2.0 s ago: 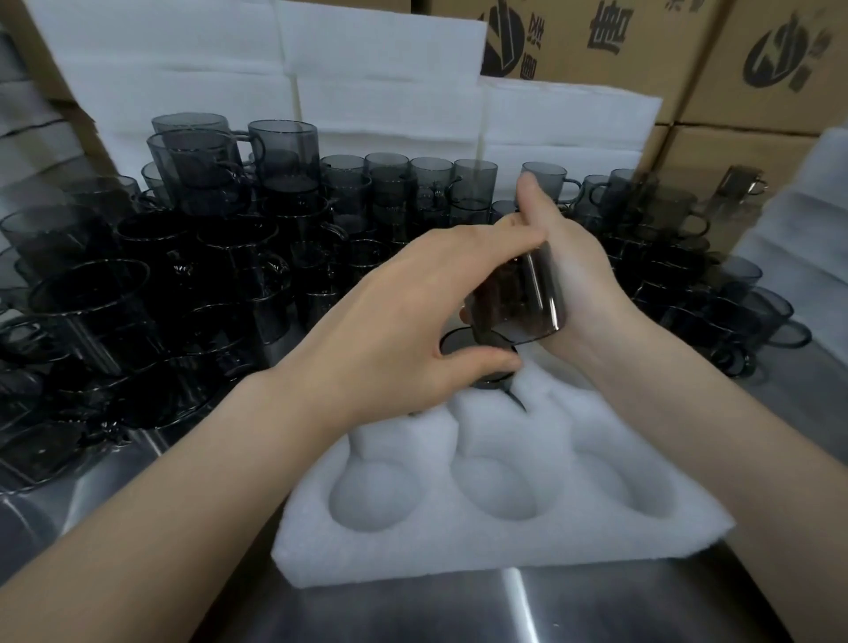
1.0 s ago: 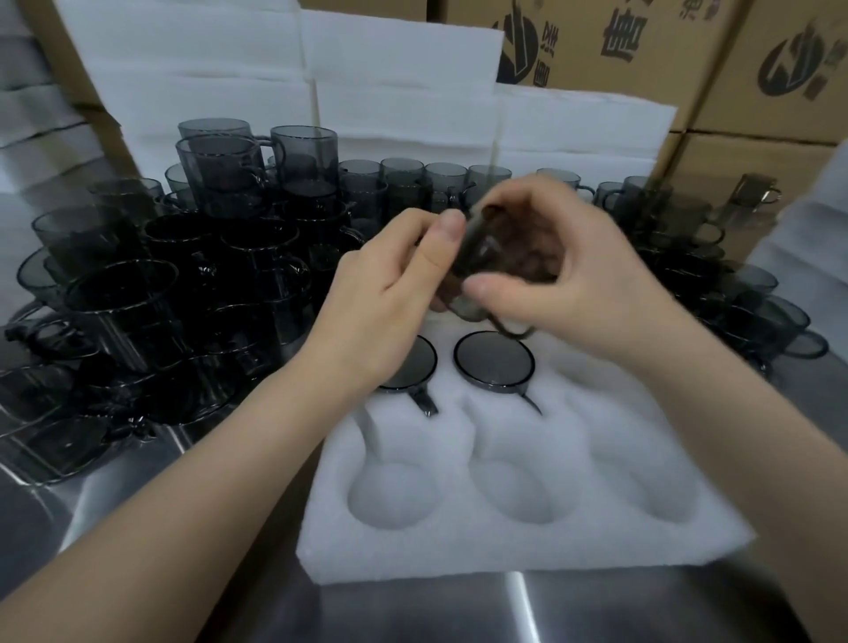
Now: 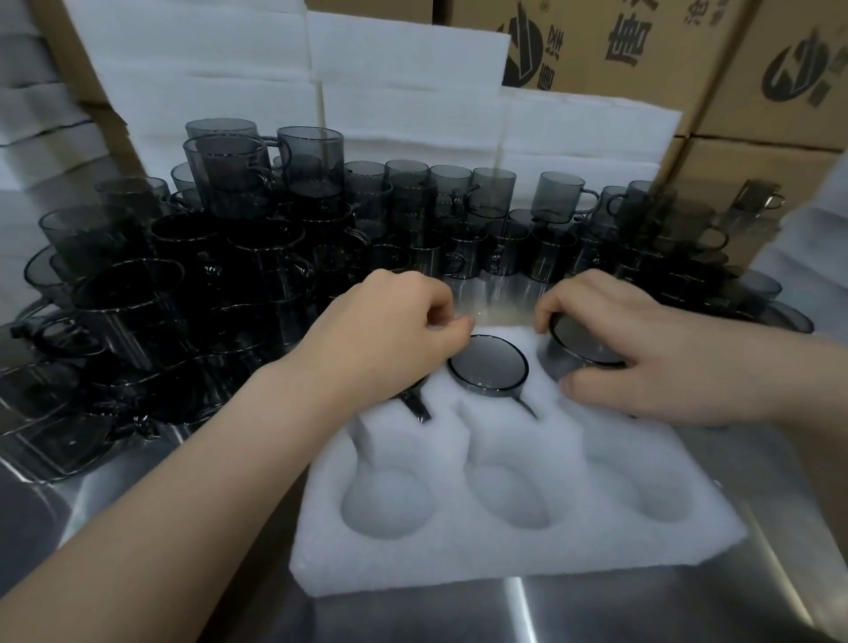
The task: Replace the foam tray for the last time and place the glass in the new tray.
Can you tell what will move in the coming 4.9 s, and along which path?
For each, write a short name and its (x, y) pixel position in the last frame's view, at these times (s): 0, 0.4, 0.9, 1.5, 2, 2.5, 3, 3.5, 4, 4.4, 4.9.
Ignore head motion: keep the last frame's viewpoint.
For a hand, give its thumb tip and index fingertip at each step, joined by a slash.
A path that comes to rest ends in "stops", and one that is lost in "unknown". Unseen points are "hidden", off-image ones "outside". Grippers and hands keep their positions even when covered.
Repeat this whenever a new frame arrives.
smoky glass mug: (583, 350) (582, 358) (580, 368) stops
smoky glass mug: (550, 255) (550, 255) (550, 255) (548, 266) (453, 265) (446, 263) (466, 275) (454, 242) (457, 259) (470, 262) (458, 274)
left hand: (473, 315)/(441, 340) (469, 312)/(441, 340) (471, 310)/(442, 339) (471, 312)/(440, 340) (488, 295)/(438, 238) (477, 304)/(451, 236) (486, 320)/(475, 221) (471, 285)/(455, 204) (470, 311)/(460, 203) (500, 314)/(455, 186) (491, 322)/(461, 223)
right hand: (567, 384)/(538, 343) (541, 369)/(487, 311) (529, 287)/(513, 262) (561, 256)/(550, 249) (470, 280)/(468, 271) (461, 284)/(460, 231) (477, 224)/(502, 247) (490, 258)/(464, 214) (475, 223)/(464, 217) (494, 229)/(480, 224) (491, 217)/(479, 268)

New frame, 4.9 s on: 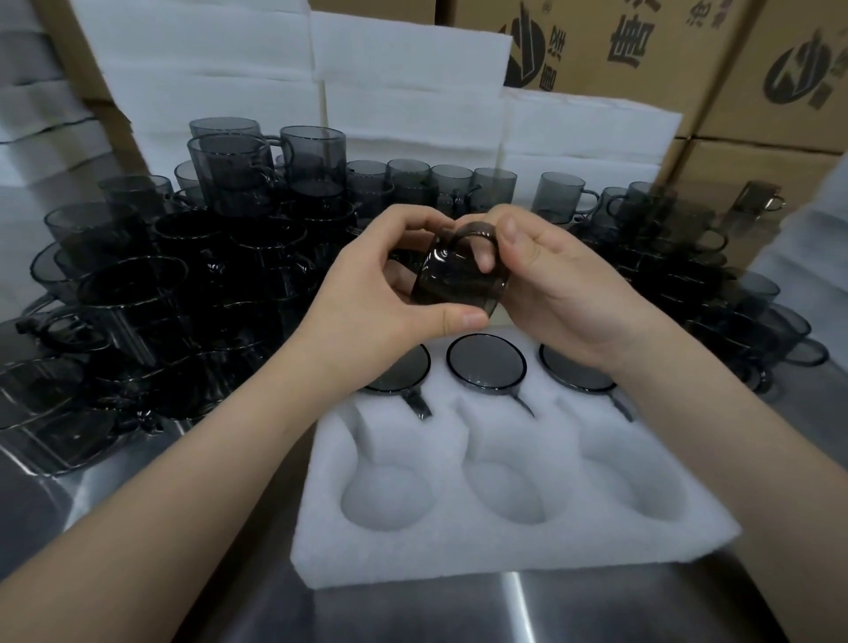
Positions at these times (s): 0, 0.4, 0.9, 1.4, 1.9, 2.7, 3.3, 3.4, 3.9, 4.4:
smoky glass mug: (457, 273) (442, 276) (436, 267) (428, 225) (446, 242) (479, 277) (492, 263) (491, 258) (496, 279) (491, 254)
left hand: (490, 320)/(461, 222) (487, 320)/(448, 226) (463, 310)/(447, 215) (448, 273)/(406, 178) (478, 291)/(445, 202) (501, 311)/(474, 218) (459, 312)/(482, 206) (471, 333)/(485, 206) (486, 343)/(499, 221) (533, 320)/(499, 210)
right hand: (490, 217)/(478, 267) (472, 231)/(483, 290) (466, 231)/(497, 290) (482, 248)/(475, 284) (467, 243)/(454, 174) (495, 210)/(467, 261) (498, 192)/(443, 246) (500, 191)/(448, 245) (486, 214)/(458, 255) (507, 194)/(462, 234)

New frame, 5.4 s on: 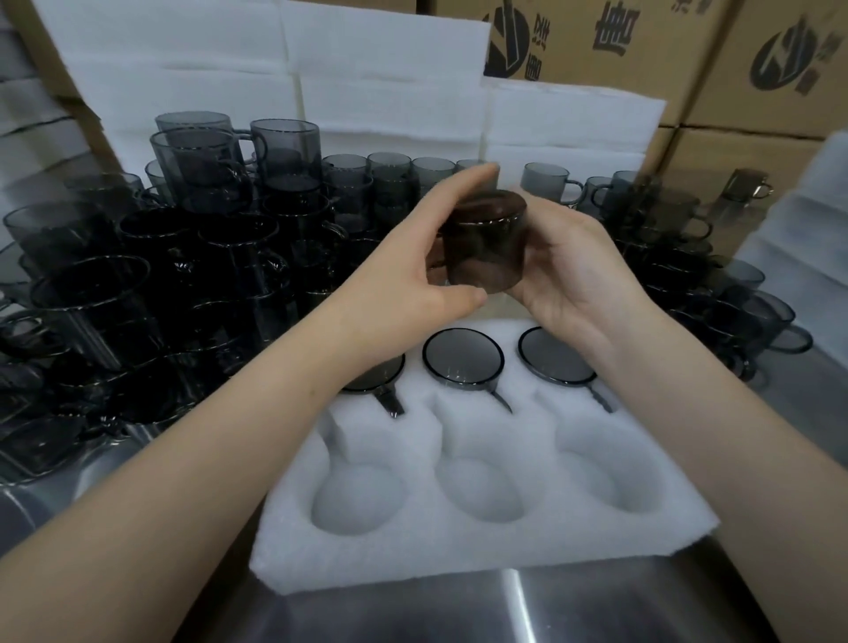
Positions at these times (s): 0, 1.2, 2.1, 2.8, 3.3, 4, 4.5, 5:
smoky glass mug: (484, 240) (459, 242) (416, 242) (437, 251) (435, 240) (360, 448) (358, 462) (356, 476)
left hand: (490, 299)/(492, 178) (489, 291)/(469, 195) (424, 219)/(434, 223) (476, 265)/(454, 213) (419, 209)/(426, 227) (367, 185)/(420, 252) (370, 193)/(418, 253) (418, 237)/(429, 278)
right hand: (502, 197)/(473, 206) (498, 190)/(483, 223) (480, 204)/(467, 239) (488, 168)/(505, 256) (426, 250)/(434, 164) (240, 459)/(245, 367) unknown

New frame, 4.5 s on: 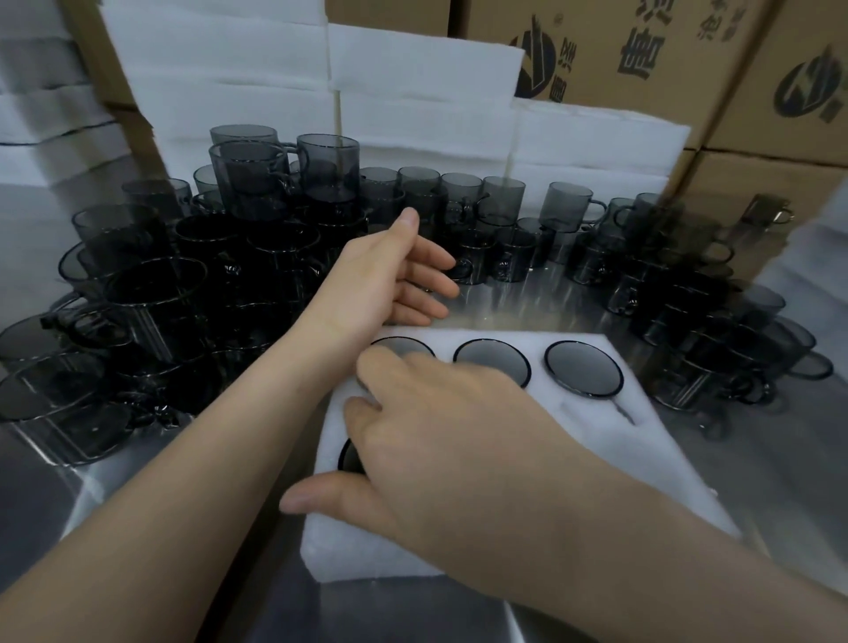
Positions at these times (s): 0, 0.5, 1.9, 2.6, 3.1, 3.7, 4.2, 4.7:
smoky glass mug: hidden hidden (476, 271) (455, 269) (455, 266) (450, 258) (456, 274) (451, 247)
left hand: (409, 208)/(451, 266) (452, 251)/(461, 290) (505, 321)/(484, 241) (484, 312)/(469, 259) (497, 304)/(460, 270) (488, 288)/(456, 262) (487, 312)/(464, 274) (487, 265)/(472, 237)

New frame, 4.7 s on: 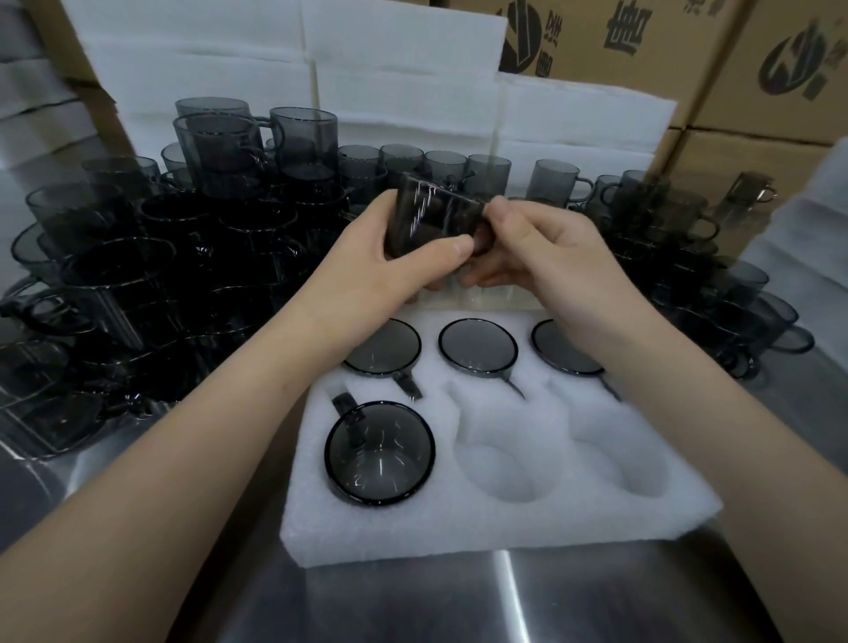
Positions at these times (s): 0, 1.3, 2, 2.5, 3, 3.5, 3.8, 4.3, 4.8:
smoky glass mug: (435, 223) (419, 247) (427, 246) (454, 262) (472, 246) (465, 250) (471, 255) (476, 254) (490, 276)
left hand: (472, 240)/(456, 213) (420, 186)/(431, 210) (477, 273)/(426, 208) (449, 223)/(461, 209) (488, 297)/(488, 184) (481, 306)/(490, 173) (494, 304)/(486, 179) (484, 313)/(487, 160) (501, 332)/(533, 197)
right hand: (480, 207)/(463, 241) (469, 236)/(448, 249) (465, 215)/(496, 296) (463, 221)/(433, 194) (500, 193)/(464, 234) (482, 198)/(437, 226) (483, 202)/(442, 224) (490, 190)/(437, 219) (478, 218)/(446, 231)

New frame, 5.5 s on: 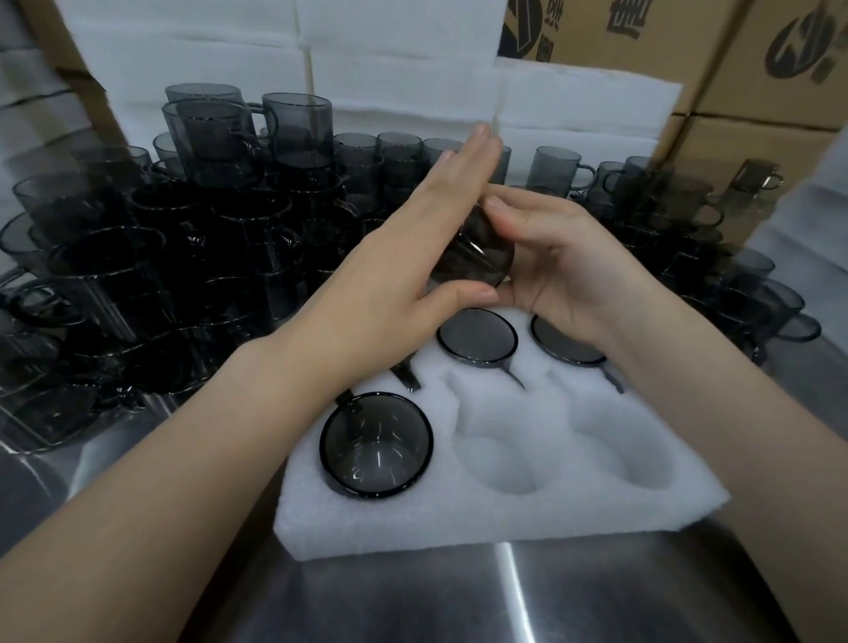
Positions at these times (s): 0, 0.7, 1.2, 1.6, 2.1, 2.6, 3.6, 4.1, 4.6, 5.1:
smoky glass mug: (474, 248) (485, 261) (437, 215) (460, 238) (441, 213) (454, 229) (498, 243) (515, 399) (506, 430) (503, 443)
left hand: (484, 286)/(480, 143) (480, 304)/(530, 193) (490, 252)/(439, 165) (505, 290)/(466, 200) (481, 241)/(438, 181) (496, 272)/(454, 195) (456, 221)/(442, 132) (413, 225)/(441, 240) (423, 245)/(445, 256) (428, 245)/(452, 257)
right hand: (482, 207)/(440, 195) (475, 197)/(425, 186) (478, 219)/(426, 208) (479, 194)/(463, 223) (484, 223)/(449, 199) (496, 179)/(460, 222) (477, 209)/(463, 190) (573, 453)/(452, 333) (538, 511)/(405, 365) (483, 532)/(397, 395)

